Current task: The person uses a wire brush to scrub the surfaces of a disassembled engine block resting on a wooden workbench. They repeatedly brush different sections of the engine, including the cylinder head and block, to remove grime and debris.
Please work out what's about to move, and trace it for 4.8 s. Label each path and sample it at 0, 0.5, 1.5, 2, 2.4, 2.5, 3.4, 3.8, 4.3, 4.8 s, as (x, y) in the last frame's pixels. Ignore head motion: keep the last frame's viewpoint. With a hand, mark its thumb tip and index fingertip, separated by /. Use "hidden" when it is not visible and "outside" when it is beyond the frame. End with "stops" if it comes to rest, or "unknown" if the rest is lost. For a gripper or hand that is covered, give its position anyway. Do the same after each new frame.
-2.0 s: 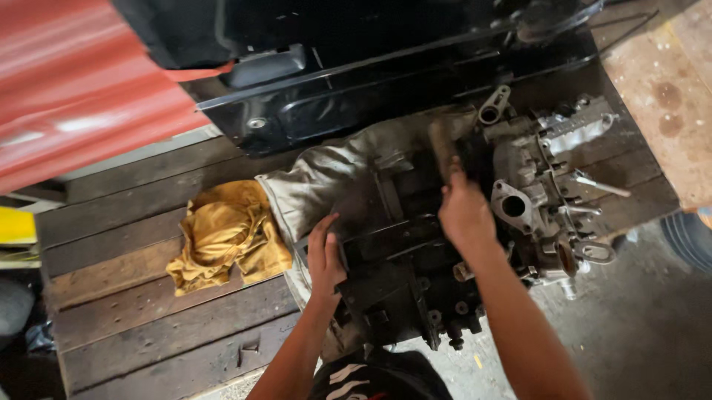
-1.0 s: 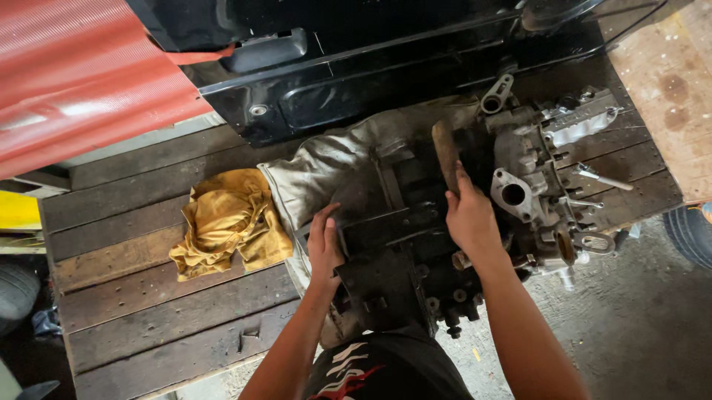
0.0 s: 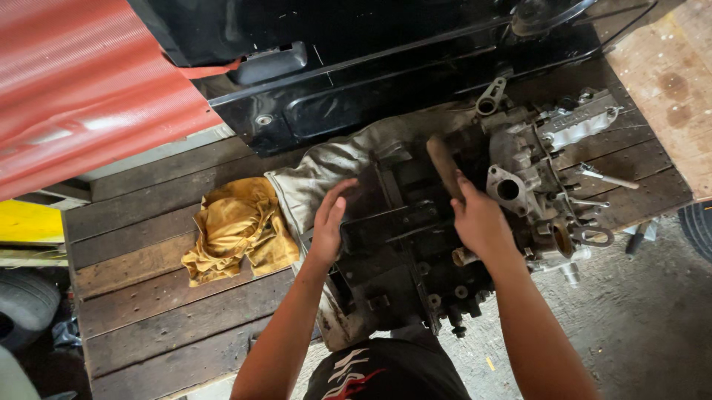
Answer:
wooden-handled wire brush: (445, 169) (411, 182) (445, 181) (442, 174) (445, 158) (440, 161) (446, 171) (448, 190) (449, 197) (444, 199)
left hand: (341, 200)/(351, 185) (353, 215)/(357, 181) (350, 214)/(353, 182) (348, 211)/(352, 185) (321, 214)/(338, 201) (318, 215)/(337, 201) (324, 215)/(343, 205) stops
right hand: (455, 201)/(460, 171) (440, 210)/(430, 186) (461, 209)/(461, 176) (451, 211)/(455, 176) (444, 199)/(456, 164) (443, 201)/(453, 165) (453, 212)/(461, 179) (458, 224)/(461, 192) stops

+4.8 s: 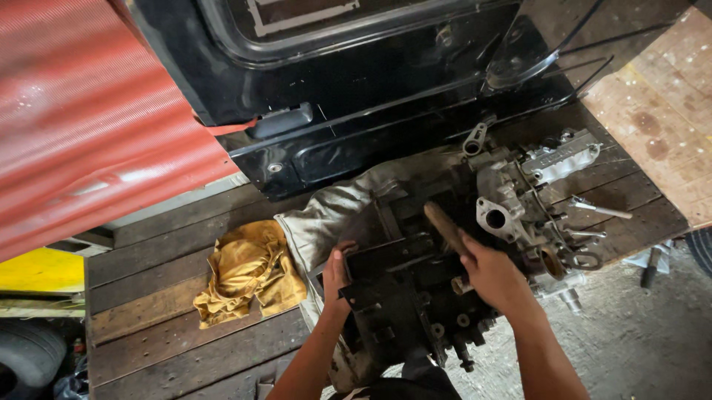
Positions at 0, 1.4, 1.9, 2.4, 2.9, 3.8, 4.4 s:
wooden-handled wire brush: (447, 230) (450, 209) (452, 212) (458, 226) (449, 210) (450, 222) (455, 213)
right hand: (462, 255)/(461, 227) (465, 235)/(461, 206) (470, 238)/(464, 209) (481, 252)/(470, 223) (463, 239)/(460, 208) (468, 245)/(465, 219) (467, 242)/(468, 213)

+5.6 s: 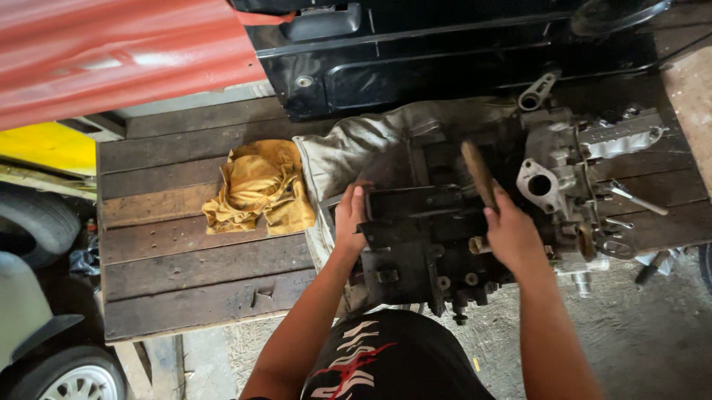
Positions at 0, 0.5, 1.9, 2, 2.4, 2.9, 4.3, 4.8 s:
wooden-handled wire brush: (481, 176) (486, 152) (409, 147) (406, 139) (407, 149) (425, 162) (413, 171) (409, 173)
left hand: (357, 187)/(370, 184) (346, 188)/(356, 180) (347, 196)/(344, 182) (347, 195)/(344, 183) (343, 194)/(346, 180) (343, 191)/(342, 177) (341, 194)/(339, 179) (340, 196)/(340, 181)
right hand: (487, 208)/(496, 179) (500, 186)/(511, 154) (422, 134)/(402, 127) (418, 124)/(400, 117) (422, 137)/(404, 129) (448, 162)/(439, 144) (436, 169)/(427, 153) (430, 173)/(418, 157)

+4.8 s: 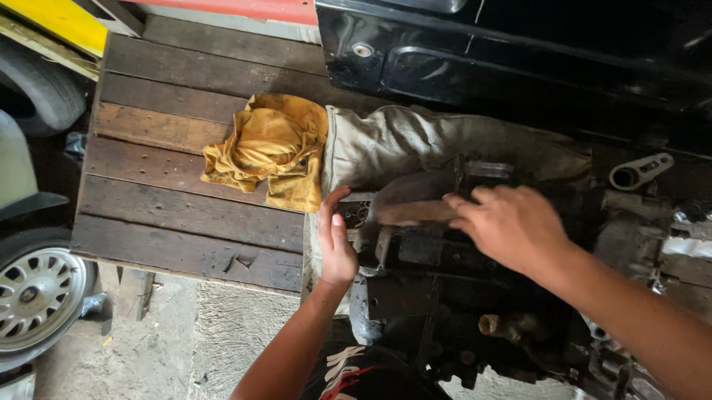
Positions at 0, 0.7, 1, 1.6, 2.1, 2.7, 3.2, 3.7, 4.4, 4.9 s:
wooden-handled wire brush: (428, 212) (438, 192) (435, 211) (447, 188) (427, 203) (421, 218) (421, 222) (427, 219) (525, 236) (571, 264)
right hand: (451, 226)/(446, 195) (475, 215)/(473, 192) (487, 229)/(460, 201) (487, 221)/(470, 187) (466, 232)/(452, 199) (453, 238)/(443, 214) (445, 238)/(433, 213) (460, 234)/(448, 212) (541, 280)/(566, 257) (547, 319)/(592, 299)

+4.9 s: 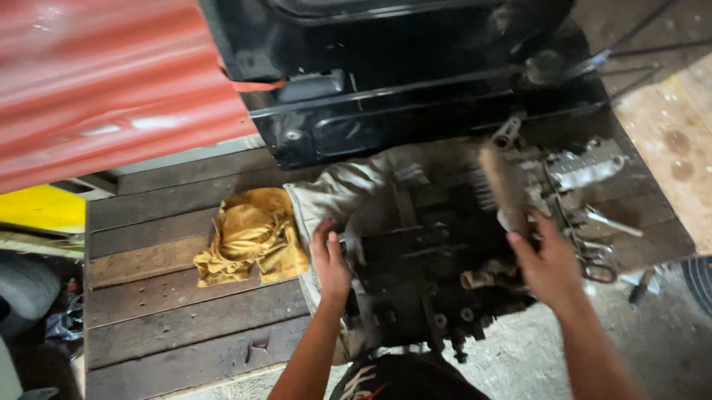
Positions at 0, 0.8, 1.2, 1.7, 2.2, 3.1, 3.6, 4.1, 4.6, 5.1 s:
wooden-handled wire brush: (505, 191) (450, 208) (443, 203) (433, 204) (451, 198) (456, 202) (462, 219) (483, 234) (465, 270) (461, 274)
left hand: (333, 236)/(331, 223) (336, 232)/(342, 223) (335, 231)/(341, 221) (334, 230)/(340, 220) (331, 229)/(340, 218) (331, 226)/(340, 218) (332, 223)/(335, 216) (340, 225)/(336, 219) (341, 252)/(337, 237) (335, 251)/(336, 243)
right hand: (513, 236)/(533, 208) (468, 241)/(463, 215) (464, 230)/(459, 205) (456, 238)/(453, 210) (456, 234)/(466, 209) (458, 239)/(470, 210) (468, 254)/(471, 226) (492, 267)/(494, 237) (487, 308)/(479, 271) (479, 310)/(474, 274)

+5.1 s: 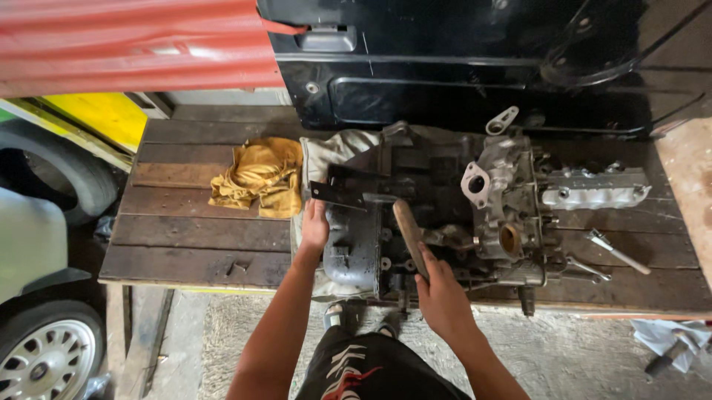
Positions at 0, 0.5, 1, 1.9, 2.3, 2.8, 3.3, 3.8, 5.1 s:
wooden-handled wire brush: (412, 238) (409, 244) (411, 241) (396, 242) (363, 213) (349, 234) (351, 246) (355, 252) (350, 223)
left hand: (318, 200)/(323, 197) (319, 196)/(324, 181) (320, 200)/(325, 177) (314, 196)/(325, 187) (311, 197)/(323, 189) (325, 201)/(326, 190) (313, 193)/(325, 173) (315, 188)/(335, 174) (315, 200)/(322, 192)
right hand: (418, 275)/(424, 242) (420, 282)/(422, 248) (423, 276)/(427, 244) (425, 270)/(411, 233) (388, 236)/(374, 213) (390, 250)/(360, 230) (390, 257)/(360, 239) (388, 264)/(364, 246) (373, 244)/(364, 219)

